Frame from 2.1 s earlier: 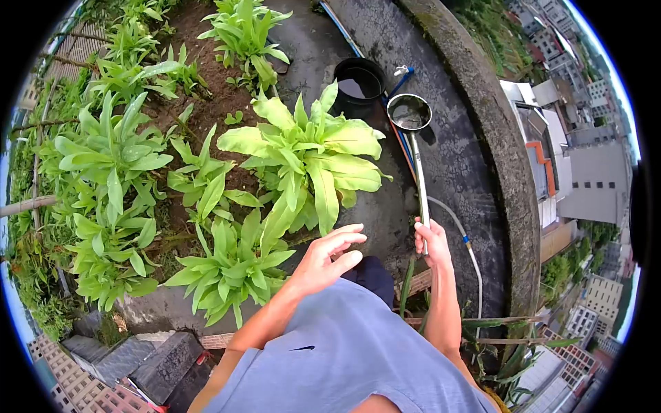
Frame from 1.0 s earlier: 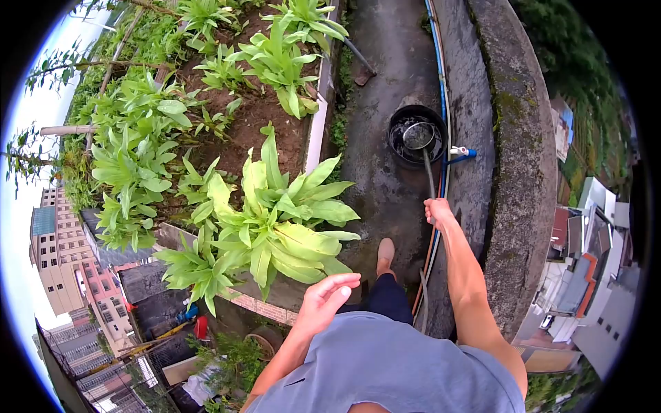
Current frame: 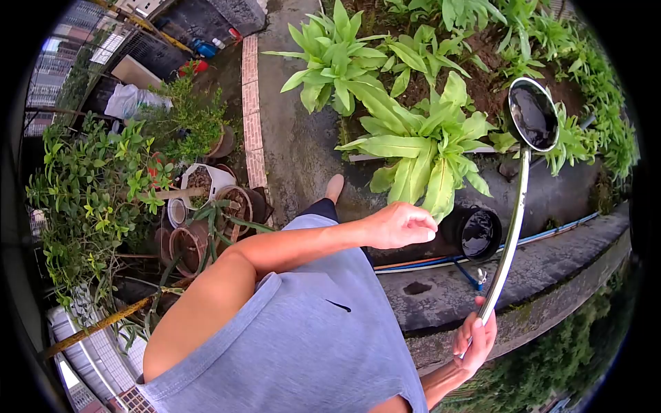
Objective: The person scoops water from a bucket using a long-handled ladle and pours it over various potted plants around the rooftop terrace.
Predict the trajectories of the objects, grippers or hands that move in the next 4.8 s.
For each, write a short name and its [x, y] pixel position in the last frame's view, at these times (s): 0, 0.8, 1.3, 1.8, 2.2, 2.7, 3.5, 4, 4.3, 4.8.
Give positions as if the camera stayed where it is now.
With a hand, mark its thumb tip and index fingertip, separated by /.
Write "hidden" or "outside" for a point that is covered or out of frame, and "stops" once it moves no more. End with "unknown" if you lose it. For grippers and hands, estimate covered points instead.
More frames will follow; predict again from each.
long-handled metal ladle: [521, 196] [202, 38] [175, 21] [162, 7] [132, 28] [104, 63] [75, 132] [64, 155] [61, 167] [58, 181]
left hand: [430, 236]/[432, 232] [179, 56]/[191, 54] [169, 9]/[177, 8] [157, 11]/[161, 10] [132, 29]/[135, 27] [109, 56]/[109, 58] [70, 130]/[73, 130] [60, 156]/[63, 156] [59, 172]/[62, 172] [55, 188]/[56, 187]
right hand: [481, 318]/[479, 299] [199, 76]/[215, 76] [182, 30]/[187, 31] [175, 1]/[178, 4] [144, 16]/[147, 19] [116, 45]/[118, 46] [79, 115]/[81, 117] [67, 143]/[68, 144] [63, 157]/[65, 158] [58, 174]/[60, 174]

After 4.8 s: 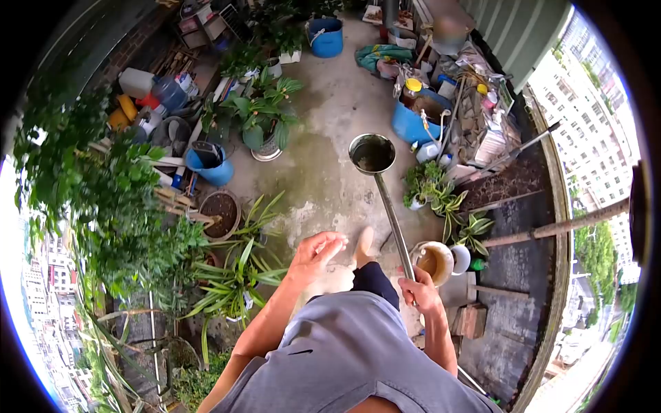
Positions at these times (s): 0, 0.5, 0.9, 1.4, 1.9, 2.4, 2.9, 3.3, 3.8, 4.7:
long-handled metal ladle: [387, 204] [376, 66] [344, 22] outside outside stops
left hand: [338, 242]/[344, 240] [346, 74]/[349, 78] [321, 25]/[323, 28] outside outside outside stops
right hand: [401, 281]/[400, 272] [399, 100]/[396, 103] [359, 35]/[359, 40] [347, 0]/[347, 4] outside outside stops

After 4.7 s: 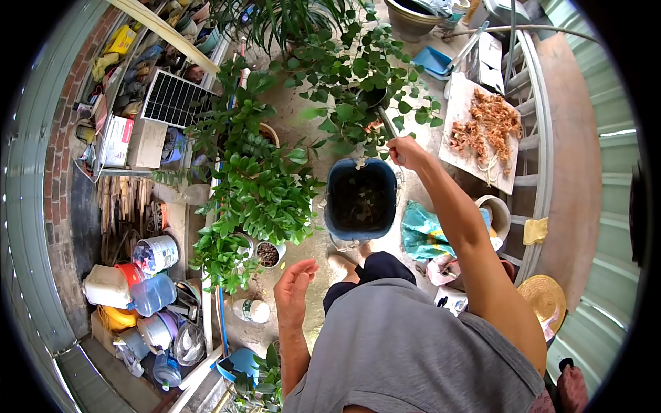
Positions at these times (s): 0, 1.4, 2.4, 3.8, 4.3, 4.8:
long-handled metal ladle: [384, 117] [391, 90] [403, 110] [382, 127] [408, 138] [417, 143]
left hand: [305, 273]/[310, 261] [301, 283]/[307, 273] [306, 284]/[311, 273] [302, 315]/[306, 302] [307, 317]/[314, 305] [323, 320]/[330, 309]
right hand: [388, 145]/[392, 149] [387, 107]/[389, 109] [406, 138]/[409, 143] [389, 154]/[392, 159] [407, 168]/[410, 171] [418, 168]/[422, 175]

